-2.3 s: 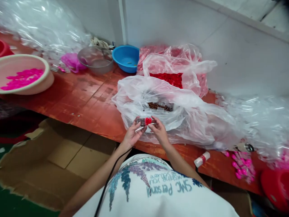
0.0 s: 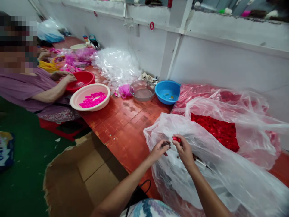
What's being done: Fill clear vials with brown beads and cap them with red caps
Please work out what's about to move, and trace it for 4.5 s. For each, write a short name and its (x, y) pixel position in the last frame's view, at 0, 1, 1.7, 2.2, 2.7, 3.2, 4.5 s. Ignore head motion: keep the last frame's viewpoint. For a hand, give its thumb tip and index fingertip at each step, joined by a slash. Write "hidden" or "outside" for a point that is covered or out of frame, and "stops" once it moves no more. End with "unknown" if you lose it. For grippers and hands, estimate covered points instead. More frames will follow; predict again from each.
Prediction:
clear vial of brown beads: (166, 144) (113, 120) (114, 116) (115, 119) (128, 137) (138, 131) (211, 141)
red cap: (177, 139) (122, 110) (121, 111) (131, 101) (152, 105) stops
round grey sieve bowl: (143, 91) (143, 91) (143, 91) (143, 91) (140, 93) (146, 103) (158, 105)
left hand: (169, 146)/(170, 143) (115, 119)/(111, 114) (116, 116)/(113, 112) (116, 118)/(117, 114) (128, 137)/(128, 134) (139, 132)/(139, 128) (214, 144)/(211, 136)
right hand: (175, 140)/(174, 136) (116, 110)/(116, 108) (115, 111)/(115, 110) (126, 101)/(126, 100) (137, 103)/(139, 104) (144, 119)/(143, 115) (217, 132)/(216, 127)

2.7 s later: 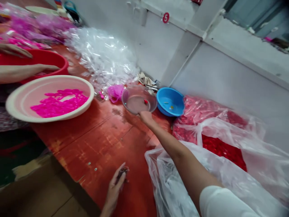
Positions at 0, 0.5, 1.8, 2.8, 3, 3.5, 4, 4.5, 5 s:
clear vial of brown beads: (122, 172) (143, 167) (258, 196) (266, 203) (274, 199) outside (286, 212) (284, 216) outside
red cap: hidden hidden hidden (256, 185) (284, 201) outside outside outside (288, 216)
round grey sieve bowl: (140, 100) (150, 118) (171, 126) stops
left hand: (124, 173)/(123, 164) (146, 170)/(143, 160) (266, 204)/(253, 185) (279, 216)/(265, 200) (288, 207)/(273, 192) outside outside/(281, 204) outside/(276, 205) outside/(274, 207)
right hand: (137, 116)/(139, 116) (151, 144)/(149, 137) (234, 163)/(231, 156) (266, 203)/(255, 192) (287, 205)/(274, 193) outside outside outside outside

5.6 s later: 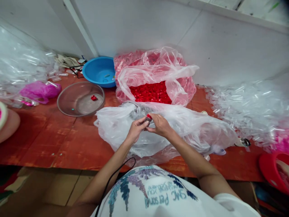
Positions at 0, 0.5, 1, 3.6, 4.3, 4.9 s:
clear vial of brown beads: (147, 120) (145, 119) (148, 124) (148, 144) (152, 164) (147, 145)
red cap: (149, 116) (147, 115) (149, 119) (149, 139) (153, 159) (146, 141)
white plastic bag of brown beads: (154, 131) (154, 131) (154, 131) (150, 127) (151, 131) (148, 141)
left hand: (149, 123)/(150, 117) (147, 121)/(146, 113) (146, 121)/(149, 117) (147, 112)/(145, 111) (141, 128)/(140, 118) (133, 149)/(134, 144)
right hand: (147, 127)/(147, 115) (156, 116)/(157, 112) (145, 131)/(148, 115) (146, 151)/(149, 140) (152, 171)/(154, 161) (147, 151)/(145, 141)

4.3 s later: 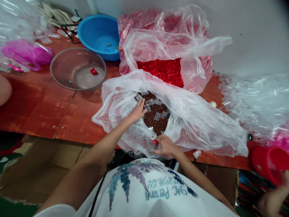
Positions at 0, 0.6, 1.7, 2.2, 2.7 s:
clear vial of brown beads: (154, 146) (154, 128) (164, 85) (133, 91) (72, 176)
red cap: (156, 142) (153, 123) (159, 85) (133, 86) (66, 171)
white plastic bag of brown beads: (156, 115) (153, 124) (149, 117) stops
left hand: (147, 110)/(145, 99) (138, 130)/(140, 126) unknown
right hand: (154, 152)/(157, 144) (153, 134)/(151, 123) (166, 80)/(159, 85) (131, 97)/(133, 86) (77, 181)/(72, 168)

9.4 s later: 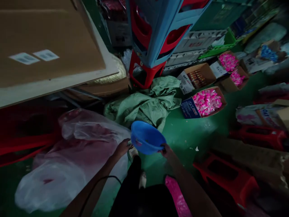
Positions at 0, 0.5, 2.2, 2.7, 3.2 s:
blue basin with sticker: (148, 137) (159, 102) (148, 113) (156, 119) (132, 111)
green woven sack: (133, 110) (133, 110) (149, 131) (138, 121) (139, 125)
left hand: (129, 146)/(131, 140) (147, 117)/(149, 113) (156, 139)/(156, 135) (131, 122)/(128, 119) (140, 137)/(140, 135)
right hand: (163, 141)/(161, 143) (165, 109)/(165, 109) (161, 112)/(157, 106) (167, 120)/(159, 118) (145, 112)/(140, 109)

